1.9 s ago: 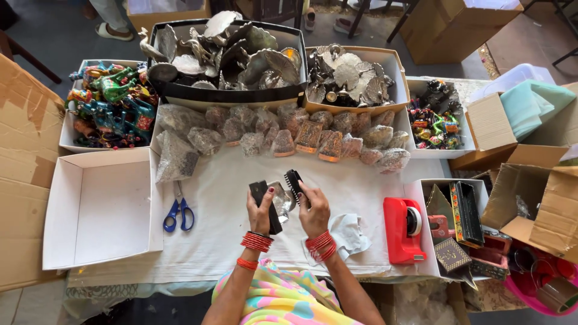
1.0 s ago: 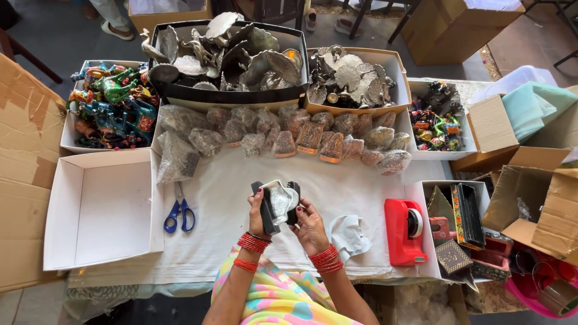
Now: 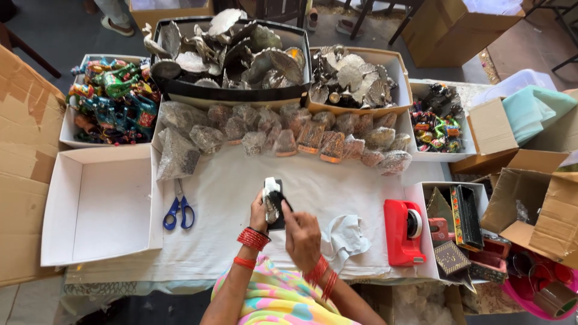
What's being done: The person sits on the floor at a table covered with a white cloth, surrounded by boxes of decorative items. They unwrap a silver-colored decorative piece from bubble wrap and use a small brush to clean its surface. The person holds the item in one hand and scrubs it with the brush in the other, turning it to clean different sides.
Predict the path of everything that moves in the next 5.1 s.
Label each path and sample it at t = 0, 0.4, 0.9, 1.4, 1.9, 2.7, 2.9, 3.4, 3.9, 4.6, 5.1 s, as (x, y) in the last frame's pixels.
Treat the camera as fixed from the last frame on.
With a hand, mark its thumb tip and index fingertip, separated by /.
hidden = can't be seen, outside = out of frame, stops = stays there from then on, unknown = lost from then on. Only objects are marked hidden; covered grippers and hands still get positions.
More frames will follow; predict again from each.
silver figurine on black base: (272, 200) (272, 202) (270, 202) (268, 195) (264, 194) (271, 185) (276, 195) (273, 192) (274, 199) (270, 203) (273, 208)
small black brush: (280, 202) (281, 197) (277, 200) (267, 205) (270, 207) (274, 203) (277, 182) (285, 182) (282, 181) stops
left hand: (270, 197)/(274, 187) (269, 195)/(271, 183) (269, 193)/(270, 182) (265, 190)/(276, 188) (263, 190)/(257, 180) (270, 186)/(270, 180) (279, 191)/(278, 182) (271, 191)/(276, 178) (274, 195)/(281, 186) (276, 199)/(286, 194) (280, 202)/(288, 193)
right hand: (289, 222)/(285, 202) (291, 220)/(283, 198) (286, 221)/(281, 202) (278, 225)/(273, 206) (282, 225)/(277, 208) (285, 216)/(280, 201) (289, 198)/(285, 179) (290, 199)/(288, 179) (291, 201)/(287, 179) (290, 208)/(284, 187) (291, 203)/(288, 180)

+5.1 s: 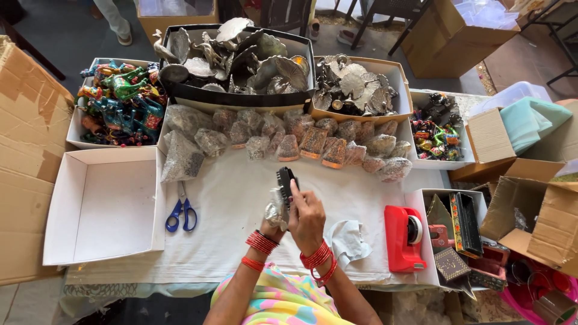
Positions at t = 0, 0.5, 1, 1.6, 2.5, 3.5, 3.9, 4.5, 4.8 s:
silver figurine on black base: (276, 209) (278, 207) (281, 206) (280, 205) (264, 195) (266, 198) (276, 205) (278, 206) (267, 197)
small black brush: (285, 185) (284, 181) (289, 177) (290, 179) (280, 203) (280, 204) (284, 181) (285, 178) (280, 203)
left hand: (283, 203)/(291, 195) (284, 201)/(292, 192) (284, 199)/(293, 193) (280, 197)/(288, 191) (261, 192)/(268, 187) (264, 197)/(272, 192) (279, 198)/(286, 194) (280, 198)/(290, 193) (268, 196)/(274, 192)
right hand: (296, 203)/(294, 180) (294, 200)/(291, 178) (299, 195)/(297, 173) (298, 196)/(296, 177) (286, 221)/(284, 201) (287, 223)/(284, 202) (290, 197)/(291, 177) (293, 192)/(294, 172) (287, 222)/(286, 202)

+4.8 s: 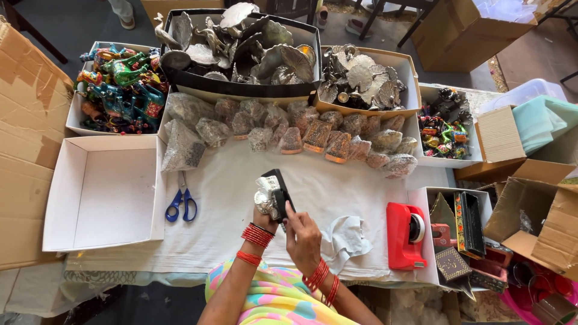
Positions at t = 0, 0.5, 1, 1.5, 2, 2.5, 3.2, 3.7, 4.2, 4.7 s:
silver figurine on black base: (269, 195) (263, 194) (269, 197) (275, 197) (275, 199) (279, 204) (278, 204) (277, 202) (267, 195) (264, 193)
small black brush: (281, 203) (274, 208) (281, 202) (286, 192) (285, 184) (291, 179) (290, 180) (289, 178) (279, 188) (272, 206)
left hand: (269, 193)/(276, 190) (263, 193)/(270, 187) (268, 193)/(276, 189) (272, 193)/(279, 188) (273, 192)/(279, 183) (278, 196)/(287, 191) (282, 197)/(291, 192) (279, 195)/(289, 190) (266, 190)/(278, 187) (261, 191)/(270, 189)
right hand: (288, 222)/(287, 202) (282, 228)/(281, 206) (286, 219)/(287, 199) (290, 208)/(291, 190) (291, 197)/(292, 179) (295, 194)/(297, 175) (295, 196)/(298, 176) (294, 193)/(298, 174) (283, 207)/(285, 188) (277, 227)/(277, 206)

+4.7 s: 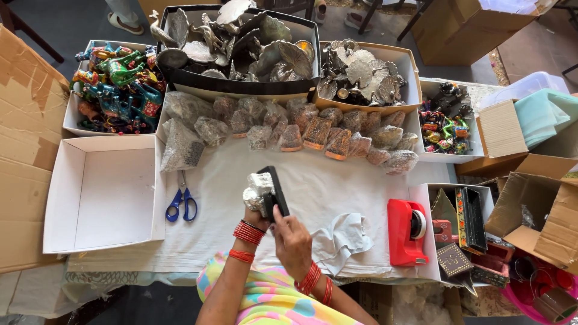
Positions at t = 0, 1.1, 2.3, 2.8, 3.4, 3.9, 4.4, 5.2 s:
silver figurine on black base: (262, 192) (265, 191) (265, 195) (272, 201) (276, 204) (279, 208) (276, 203) (273, 196)
small black brush: (270, 207) (273, 201) (276, 208) (284, 187) (287, 187) (289, 179) (288, 185) (284, 179)
left hand: (259, 190)/(268, 188) (264, 190)/(275, 186) (263, 193)/(274, 188) (274, 195)/(283, 191) (278, 199)/(286, 194) (279, 200)/(288, 195) (274, 196)/(282, 191) (270, 189)/(279, 183)
right hand: (276, 227)/(275, 206) (279, 220)/(280, 199) (282, 229)/(281, 207) (288, 204)/(291, 184) (292, 204)/(295, 184) (295, 193)/(297, 174) (292, 201)/(295, 182) (287, 195)/(289, 177)

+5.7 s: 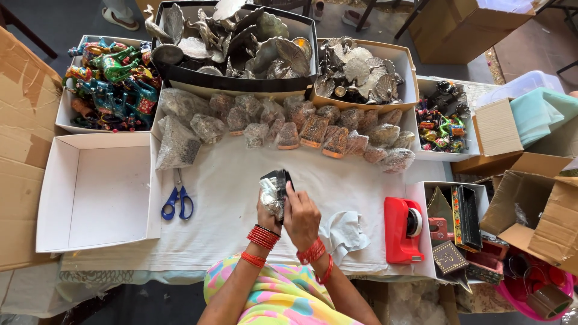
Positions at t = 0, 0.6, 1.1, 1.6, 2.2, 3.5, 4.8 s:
silver figurine on black base: (270, 194) (273, 198) (266, 192) (286, 205) (280, 203) stops
small black brush: (283, 186) (285, 182) (280, 205) (305, 179) (310, 192) (305, 211) (299, 181)
left hand: (271, 192)/(271, 181) (265, 186)/(278, 183) (252, 179)/(267, 177) (258, 190)/(291, 197) (273, 218)/(272, 188) (262, 182)/(274, 184) (281, 190)/(269, 175)
right hand: (286, 199)/(288, 182) (290, 197)/(291, 179) (287, 225)/(286, 205) (310, 189)/(311, 173) (315, 200)/(318, 183) (308, 224)/(312, 214) (306, 199)/(302, 181)

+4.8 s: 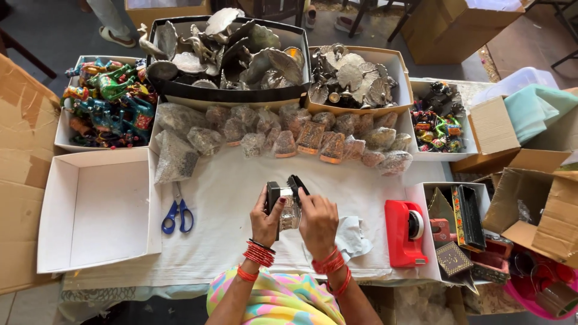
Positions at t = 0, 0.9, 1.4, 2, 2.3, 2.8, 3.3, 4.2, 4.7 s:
silver figurine on black base: (283, 208) (278, 202) (278, 204) (271, 205) (281, 210) (279, 206) (277, 204) (284, 210) (284, 212)
small black brush: (298, 189) (303, 210) (302, 209) (294, 208) (298, 187) (303, 190) (302, 206) (302, 191) (297, 192)
left hand: (281, 199)/(269, 184) (276, 190)/(265, 176) (278, 195)/(267, 178) (268, 193)/(260, 180) (274, 195)/(275, 188) (266, 190)/(274, 191) (263, 187)/(272, 188) (281, 197)/(279, 186) (284, 198)/(280, 186)
right hand: (306, 206)/(301, 189) (308, 227)/(305, 211) (306, 228)/(304, 211) (299, 225)/(297, 210) (302, 203)/(303, 188) (307, 207)/(306, 192) (305, 221)/(304, 209) (312, 207)/(306, 191) (310, 204)/(302, 188)

